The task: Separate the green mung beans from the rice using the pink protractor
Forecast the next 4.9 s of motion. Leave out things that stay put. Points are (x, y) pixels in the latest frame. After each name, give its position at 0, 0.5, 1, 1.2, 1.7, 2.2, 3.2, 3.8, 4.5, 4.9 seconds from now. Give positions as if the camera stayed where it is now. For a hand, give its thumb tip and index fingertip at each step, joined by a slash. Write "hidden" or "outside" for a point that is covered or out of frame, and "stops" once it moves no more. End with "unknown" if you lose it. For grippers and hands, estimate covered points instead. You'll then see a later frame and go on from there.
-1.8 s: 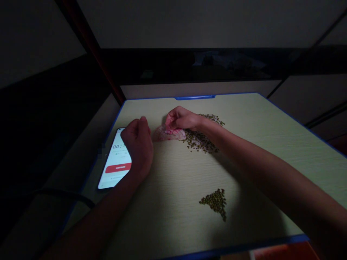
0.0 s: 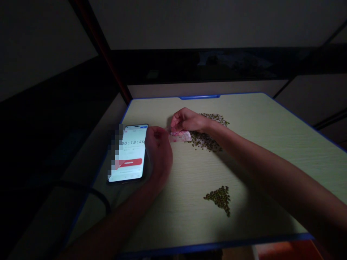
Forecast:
pink protractor: (179, 136) (179, 137) (179, 138) (180, 139) (182, 143) (183, 145) (191, 176) (197, 187) (245, 136) (245, 124)
left hand: (164, 133)/(164, 132) (161, 133)/(161, 131) (161, 133)/(161, 130) (162, 132)/(162, 130) (161, 132)/(163, 130) (162, 131)/(163, 129) (161, 131)/(163, 129) (163, 131)/(164, 129) (175, 131)/(178, 137) (180, 128)/(182, 136)
right hand: (173, 132)/(173, 129) (173, 132)/(173, 130) (173, 134)/(174, 133) (175, 135)/(174, 133) (176, 138)/(176, 136) (178, 140)/(178, 139) (191, 168)/(190, 167) (199, 177)/(199, 175) (247, 132)/(245, 125) (251, 121)/(254, 117)

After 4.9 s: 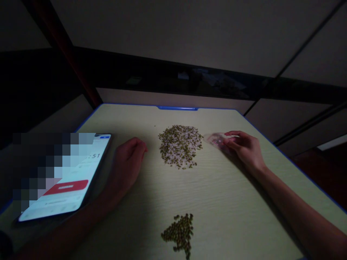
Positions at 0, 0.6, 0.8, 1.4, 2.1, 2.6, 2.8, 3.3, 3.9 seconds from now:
pink protractor: (218, 142) (208, 132) (210, 138) (208, 127) (217, 142) (221, 147) (222, 149) (222, 150) (223, 147)
right hand: (222, 139)/(226, 135) (212, 131)/(211, 127) (214, 137)/(212, 133) (213, 126)/(212, 122) (221, 142)/(218, 138) (225, 146)/(222, 142) (227, 148)/(223, 144) (226, 149)/(223, 144) (226, 146)/(223, 141)

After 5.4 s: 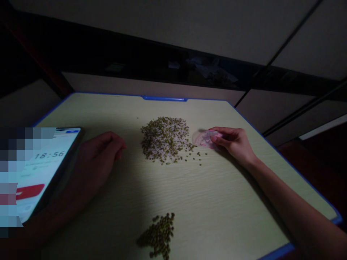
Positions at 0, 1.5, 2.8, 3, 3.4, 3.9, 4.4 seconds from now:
right hand: (210, 138)/(207, 133) (207, 145)/(204, 137) (208, 137)/(206, 131) (208, 139)/(205, 133) stops

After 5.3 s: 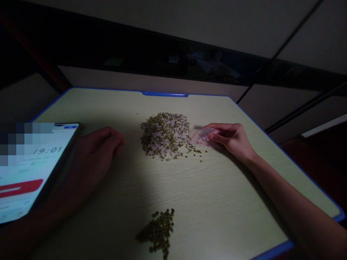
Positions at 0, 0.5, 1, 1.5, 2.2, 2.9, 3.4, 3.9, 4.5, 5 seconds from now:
pink protractor: (204, 136) (203, 139) (203, 142) (201, 142) (199, 142) (202, 138) (199, 143) (201, 139) (204, 138) (202, 140)

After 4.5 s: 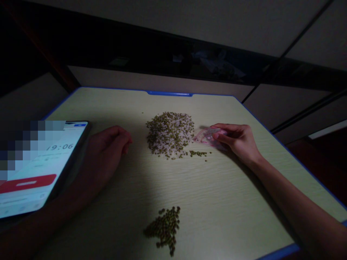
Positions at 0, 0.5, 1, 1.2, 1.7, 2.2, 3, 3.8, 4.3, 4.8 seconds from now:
pink protractor: (209, 137) (206, 139) (200, 147) (197, 151) (187, 165) (195, 160) (217, 190) (169, 199) (204, 184) (211, 227)
right hand: (211, 136)/(209, 129) (210, 138)/(207, 132) (205, 144)/(200, 139) (203, 148)/(197, 143) (191, 164)/(185, 156) (204, 163)/(202, 151) (217, 188)/(236, 181) (173, 196)/(179, 188) (214, 193)/(219, 176) (218, 214)/(227, 220)

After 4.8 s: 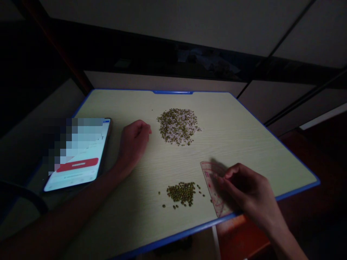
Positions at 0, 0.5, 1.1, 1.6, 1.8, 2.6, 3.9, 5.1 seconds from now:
pink protractor: (215, 188) (200, 190) (225, 117) (209, 119) (206, 122) (211, 124) (212, 129) (211, 129)
right hand: (219, 179)/(225, 183) (202, 181)/(210, 185) (218, 112)/(218, 109) (211, 118)/(213, 112) (209, 122)/(208, 115) (215, 125)/(216, 118) (216, 130)/(214, 122) (214, 131)/(212, 123)

